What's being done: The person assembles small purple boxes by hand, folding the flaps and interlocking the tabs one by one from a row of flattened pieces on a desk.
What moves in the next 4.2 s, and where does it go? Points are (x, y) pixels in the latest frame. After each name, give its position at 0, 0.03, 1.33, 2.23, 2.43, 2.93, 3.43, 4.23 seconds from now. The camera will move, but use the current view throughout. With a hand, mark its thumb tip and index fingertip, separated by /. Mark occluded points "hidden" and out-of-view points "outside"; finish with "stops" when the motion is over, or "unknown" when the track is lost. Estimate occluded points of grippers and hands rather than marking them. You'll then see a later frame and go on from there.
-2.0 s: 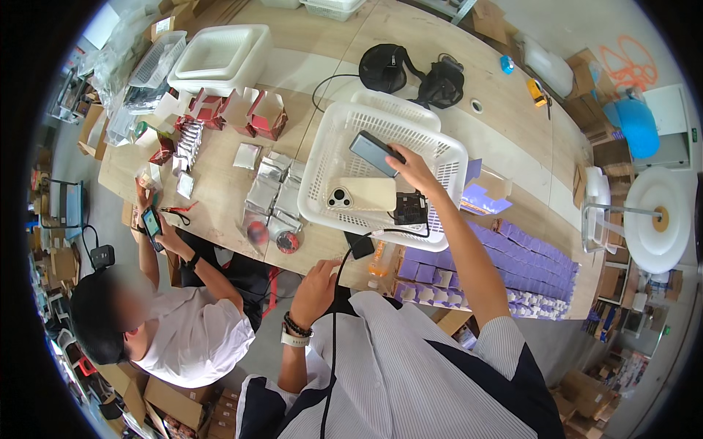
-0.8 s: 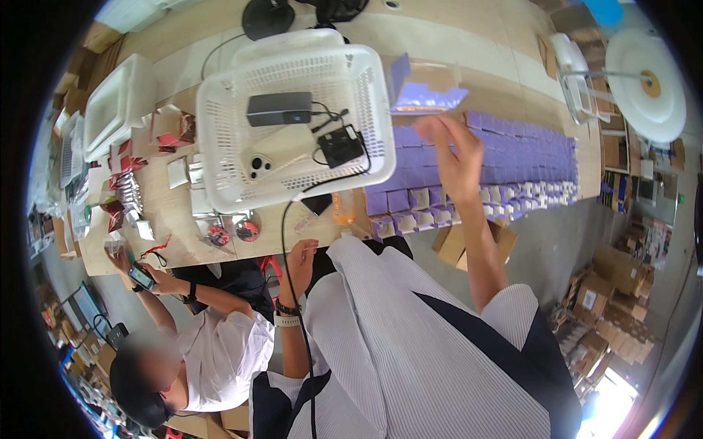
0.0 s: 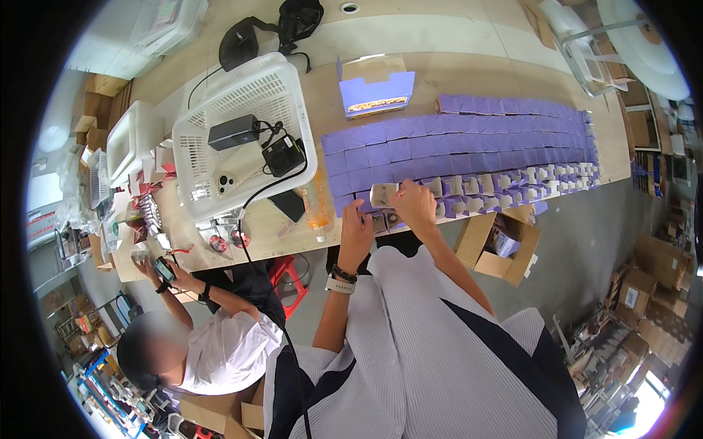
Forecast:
small purple box: (384, 195) (385, 195) (378, 261) (374, 255) (374, 258) (379, 261) (379, 254) (370, 257)
left hand: (370, 217)/(362, 201) (370, 216)/(360, 199) (349, 241)/(376, 220) (358, 256)/(355, 203) (362, 256)/(359, 213) (365, 266)/(361, 213) (364, 267)/(355, 212) (357, 245)/(354, 210)
right hand: (399, 194)/(403, 194) (399, 196)/(404, 196) (389, 263)/(406, 255) (380, 271)/(373, 256) (383, 261)/(374, 248) (378, 268)/(380, 236) (376, 256)/(380, 233) (378, 247)/(372, 230)

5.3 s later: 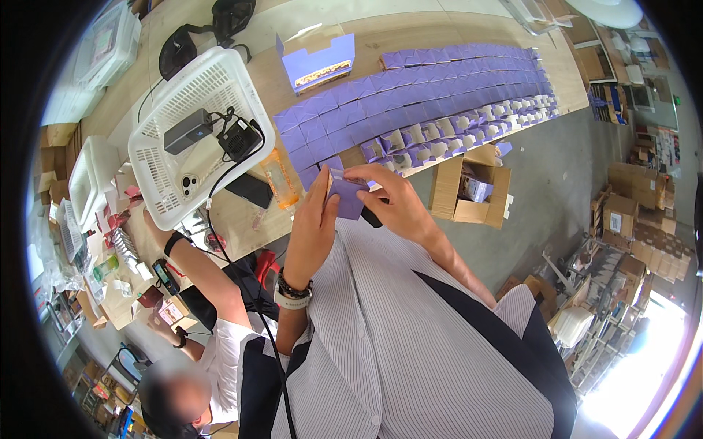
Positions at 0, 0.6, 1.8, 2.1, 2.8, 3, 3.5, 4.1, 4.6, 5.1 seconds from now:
small purple box: (347, 198) (352, 160) stops
small purple box: (371, 150) hidden (369, 152) (370, 150) (377, 169) (380, 170) (379, 188) (370, 197) (365, 201) (371, 197)
left hand: (334, 198)/(324, 169) (321, 209)/(315, 195) (344, 189)/(340, 177) (354, 187)/(349, 174) (358, 161)/(372, 147) (361, 166)/(370, 147) (384, 190)/(381, 159) (364, 180)/(370, 163) (353, 187)/(365, 155) (355, 207)/(366, 159)
right hand: (356, 198)/(347, 173) (365, 167)/(350, 149) (375, 146)/(373, 139) (382, 142)/(378, 137) (393, 176)/(387, 152) (395, 176)/(391, 146) (392, 185)/(392, 160) (380, 189)/(374, 164) (372, 207)/(363, 181) (369, 202)/(368, 174)

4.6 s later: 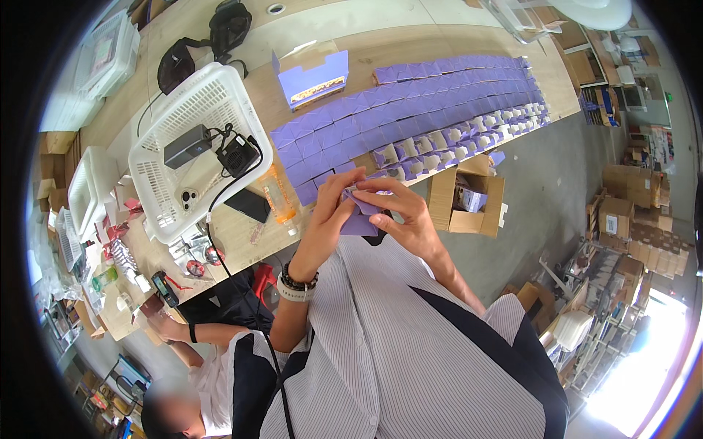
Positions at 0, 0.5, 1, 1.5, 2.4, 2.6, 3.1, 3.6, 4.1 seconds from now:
small purple box: (360, 214) (368, 210) (369, 217) (372, 222) (365, 163) stops
small purple box: (386, 156) (386, 156) (386, 156) (386, 156) (386, 156) (386, 156) (384, 157) (392, 159) (443, 163)
left hand: (349, 201)/(359, 171) (351, 221)/(361, 174) (348, 226)/(361, 178) (348, 230)/(363, 179) (326, 217)/(322, 199) (326, 216)/(323, 199) (339, 210)/(339, 195) (378, 177)/(366, 155) (399, 171)/(400, 153)
right hand: (368, 220)/(358, 195) (365, 215)/(363, 188) (364, 221)/(365, 198) (367, 222)/(367, 200) (361, 171)/(375, 155) (358, 171)/(370, 161) (393, 151)/(392, 144) (398, 185)/(400, 175) (429, 183)/(424, 154)

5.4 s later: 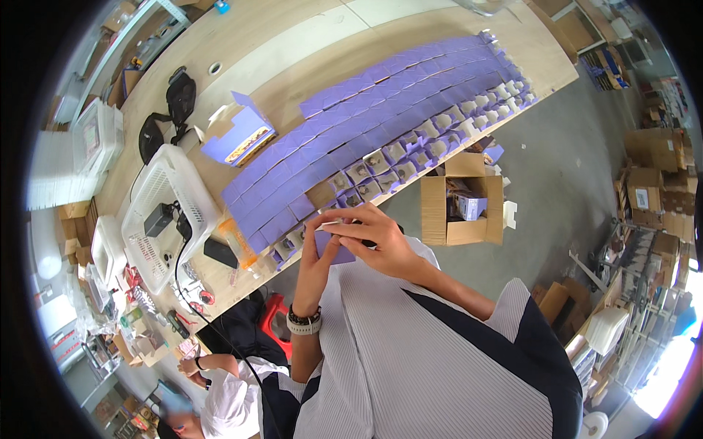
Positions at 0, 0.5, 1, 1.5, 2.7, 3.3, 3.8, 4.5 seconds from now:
small purple box: (335, 244) (318, 241) (313, 245) (316, 246) (313, 197) (318, 194) stops
small purple box: (339, 182) (339, 182) (339, 182) (339, 182) (339, 182) (340, 183) (312, 202) (304, 221)
left hand: (332, 237)/(330, 216) (306, 241)/(309, 214) (308, 250)/(303, 220) (310, 253)/(307, 218) (298, 246)/(287, 232) (307, 242)/(297, 227) (317, 220)/(301, 200) (298, 228)/(301, 197)
right hand: (342, 239)/(331, 225) (325, 245)/(313, 231) (317, 243)/(308, 226) (320, 233)/(312, 225) (323, 199)/(310, 191) (346, 178)/(339, 175) (331, 183)/(332, 179) (329, 242)/(312, 211)

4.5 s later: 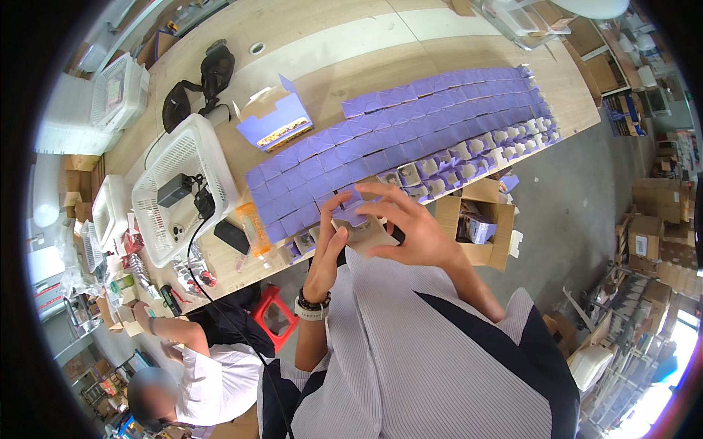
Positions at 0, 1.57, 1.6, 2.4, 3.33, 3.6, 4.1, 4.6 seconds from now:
small purple box: (357, 221) (370, 244) (370, 244) (372, 236) (347, 234) (325, 231) (299, 236) (323, 223)
left hand: (344, 226)/(344, 196) (359, 251)/(357, 209) (360, 251)/(357, 209) (356, 246)/(357, 208) (335, 233)/(340, 212) (320, 230)/(327, 210) (314, 242)/(317, 216) (325, 233)/(326, 211)
right hand: (371, 244)/(363, 212) (373, 247)/(357, 232) (372, 248)/(357, 231) (365, 237)/(361, 222) (356, 250)/(345, 219) (346, 252)/(335, 228) (330, 245)/(324, 223) (346, 244)/(330, 212)

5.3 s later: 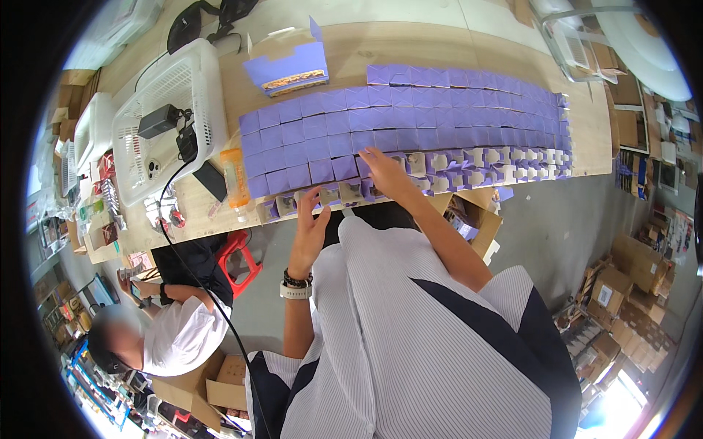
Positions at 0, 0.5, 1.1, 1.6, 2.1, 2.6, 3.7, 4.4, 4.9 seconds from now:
small purple box: (397, 160) (392, 161) (396, 196) (398, 208) (392, 212) (399, 216) (420, 190) (417, 195) (411, 197)
left hand: (326, 208)/(318, 187) (353, 196)/(352, 180) (390, 194)/(384, 166) (373, 204)/(382, 160) (387, 213)/(390, 186) (388, 207)/(389, 182) (398, 211)/(386, 186) (392, 208)/(389, 164) (386, 205)/(376, 165)
right hand: (375, 170)/(366, 154) (397, 150)/(395, 147) (412, 191)/(407, 182) (416, 221)/(408, 198) (401, 239)/(403, 211) (392, 225)/(397, 201) (414, 199)/(441, 154) (408, 203)/(423, 160) (411, 200)/(418, 160)

